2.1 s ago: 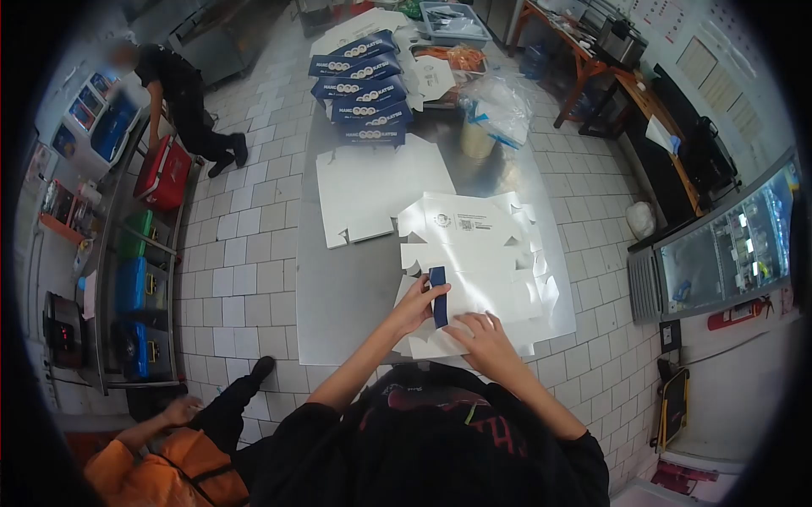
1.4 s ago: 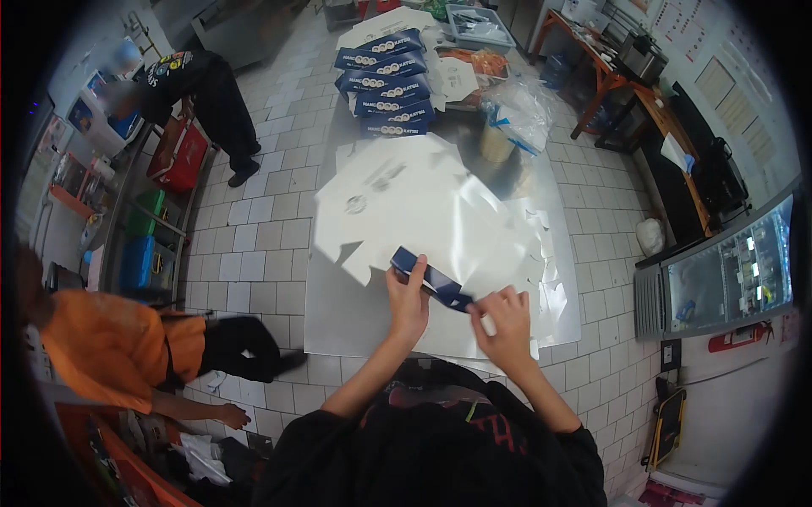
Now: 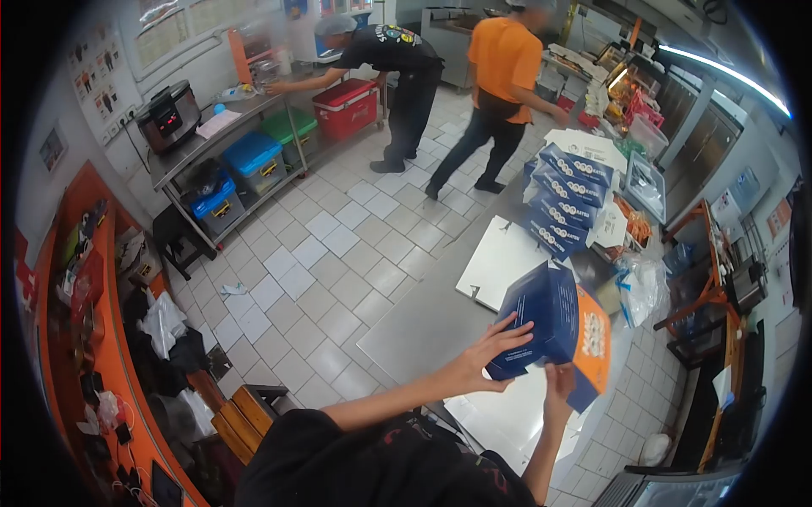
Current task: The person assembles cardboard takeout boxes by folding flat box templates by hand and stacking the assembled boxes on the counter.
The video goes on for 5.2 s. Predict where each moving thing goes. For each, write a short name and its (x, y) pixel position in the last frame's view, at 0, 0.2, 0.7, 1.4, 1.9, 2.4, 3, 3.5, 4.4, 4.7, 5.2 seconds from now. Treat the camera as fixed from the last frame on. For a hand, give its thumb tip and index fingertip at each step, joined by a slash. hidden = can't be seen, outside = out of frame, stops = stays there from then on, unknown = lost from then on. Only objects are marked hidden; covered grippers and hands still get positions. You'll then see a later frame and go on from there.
blue and orange takeout box: (556, 332) (548, 343) (510, 321) (463, 319) (496, 337) (476, 329) (489, 335) (469, 331) (570, 278) stops
blue and orange takeout box: (507, 418) (507, 418) (507, 418) (507, 418) (507, 418) (507, 418) (507, 418) (507, 418) (507, 418) (507, 418) (551, 382)
left hand: (512, 380)/(532, 340) (513, 388)/(526, 331) (430, 324)/(438, 293) (494, 380)/(493, 359) (475, 307)/(491, 308) (480, 307)/(491, 306) (479, 332)/(474, 329) (493, 336)/(491, 323) (458, 360)/(459, 356) (463, 376)/(466, 367) (464, 357)/(469, 362)
right hand: (547, 364)/(550, 364) (545, 362)/(545, 343) (592, 364)/(581, 369) (490, 373)/(508, 350) (483, 393)/(512, 363) (483, 376)/(492, 350) (507, 367)/(533, 351) (487, 371)/(503, 361) (571, 332)/(585, 329) (467, 430)/(496, 401) (503, 417)/(501, 417)

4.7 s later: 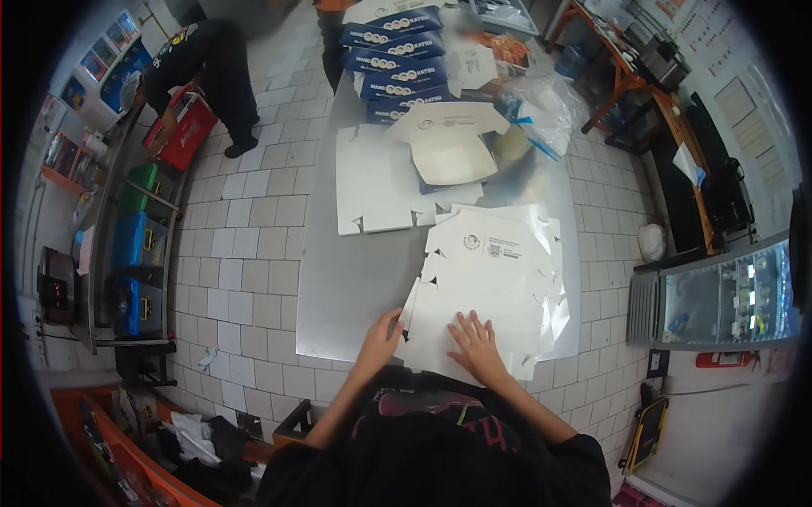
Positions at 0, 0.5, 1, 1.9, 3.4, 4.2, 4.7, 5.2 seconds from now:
blue and orange takeout box: (476, 289) (482, 286) (466, 288) (415, 222) (487, 263) (367, 301) (285, 347) (268, 455)
left hand: (400, 323)/(399, 310) (387, 306)/(397, 306) (427, 316)/(438, 301) (438, 309)/(405, 289) (441, 357)/(407, 292) (279, 371)/(291, 327) (290, 474)/(247, 449) (265, 467)/(260, 455)
right hand: (446, 367)/(451, 325) (469, 341)/(467, 339) (438, 369)/(436, 337) (446, 339)/(456, 337) (454, 300)/(447, 286) (439, 346)/(420, 319) (310, 344)/(319, 316) (319, 470)/(266, 471)

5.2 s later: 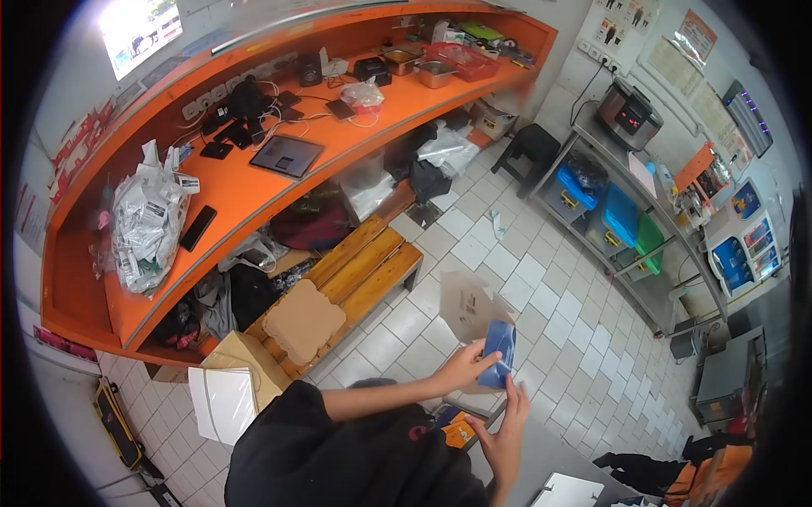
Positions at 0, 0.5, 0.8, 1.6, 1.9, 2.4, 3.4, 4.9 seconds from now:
blue and orange takeout box: (482, 336) (454, 376) (416, 319) (381, 231) (378, 229) (369, 225) (456, 240) outside
left hand: (501, 358)/(503, 351) (482, 378)/(489, 364) (421, 303)/(437, 307) (370, 200)/(386, 215) (354, 205)/(369, 216) (367, 211)/(364, 215) (456, 244)/(462, 248) (537, 490)/(532, 489)
right hand: (471, 418)/(513, 379) (478, 426)/(519, 403) (431, 365)/(440, 346) (383, 231)/(404, 209) (374, 238)/(389, 210) (385, 228)/(401, 192) (442, 269)/(474, 257) outside

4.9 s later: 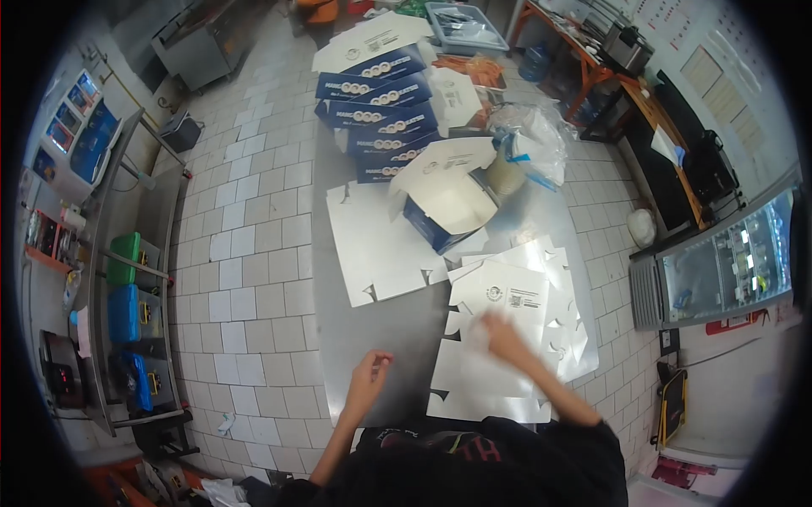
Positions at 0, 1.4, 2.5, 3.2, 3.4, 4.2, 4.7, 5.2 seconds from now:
blue and orange takeout box: (495, 336) (452, 386) (276, 446) (287, 492) outside (283, 494) (312, 502) (276, 506)
left hand: (386, 359)/(389, 358) (439, 433)/(430, 411) (307, 492)/(290, 475) outside outside outside/(242, 492) outside/(266, 493) outside/(284, 505)
right hand: (478, 340)/(477, 320) (468, 468)/(442, 463) outside/(317, 504) outside outside (400, 486)/(393, 478) outside/(351, 503) outside

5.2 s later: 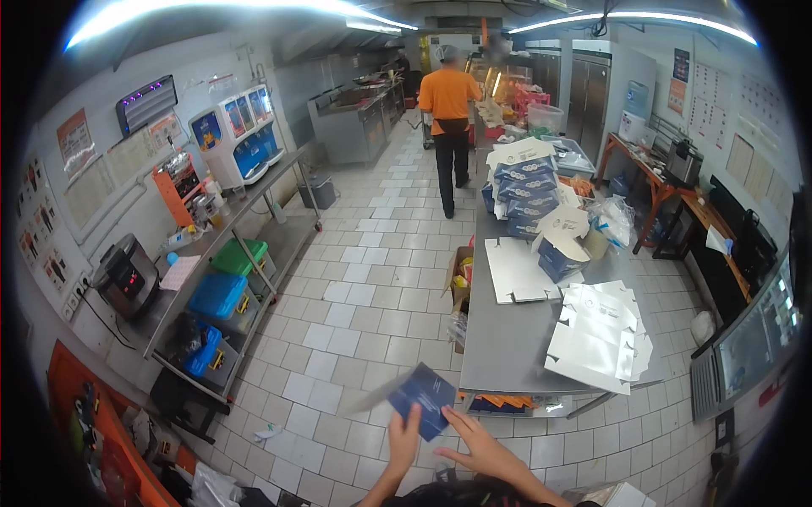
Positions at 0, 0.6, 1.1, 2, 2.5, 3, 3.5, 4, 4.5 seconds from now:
blue and orange takeout box: (412, 399) (375, 421) (345, 442) (445, 380) (542, 293) (607, 230) (569, 234) stops
left hand: (416, 407)/(418, 404) (372, 411)/(391, 407) (343, 430)/(353, 421) (396, 393)/(410, 396) (531, 306)/(525, 312) (597, 311)/(588, 297) (542, 329)/(539, 331) (559, 342)/(550, 342) (565, 341)/(558, 336)
right hand: (437, 457)/(447, 410) (401, 459)/(398, 430) (382, 471)/(368, 454) (465, 410)/(473, 377) (561, 328)/(574, 293) (633, 244)/(628, 247) (593, 249)/(600, 243) (586, 372)/(580, 357) (594, 368)/(590, 359)

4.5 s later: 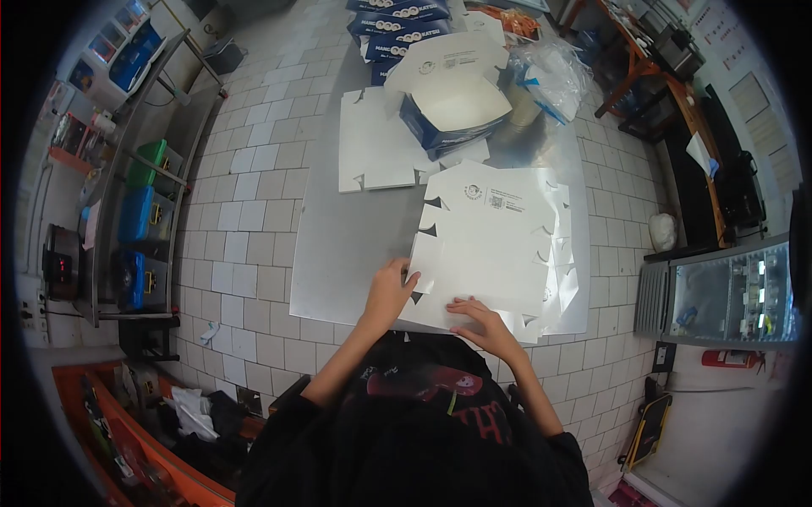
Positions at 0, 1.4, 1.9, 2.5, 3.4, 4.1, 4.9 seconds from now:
blue and orange takeout box: (480, 251) (478, 245) (426, 233) (527, 221) (516, 245) (456, 250) (412, 263)
left hand: (417, 274)/(410, 260) (453, 287)/(450, 267) (432, 272)/(419, 265) (469, 325)/(470, 262) (472, 325)/(455, 246) (360, 288)/(373, 254) (417, 278)/(424, 263)
right hand: (455, 330)/(452, 312) (550, 288)/(569, 274) (468, 343)/(465, 335) (537, 287)/(511, 278) (484, 280)/(491, 265) (484, 291)/(487, 261) (482, 303)/(465, 262)

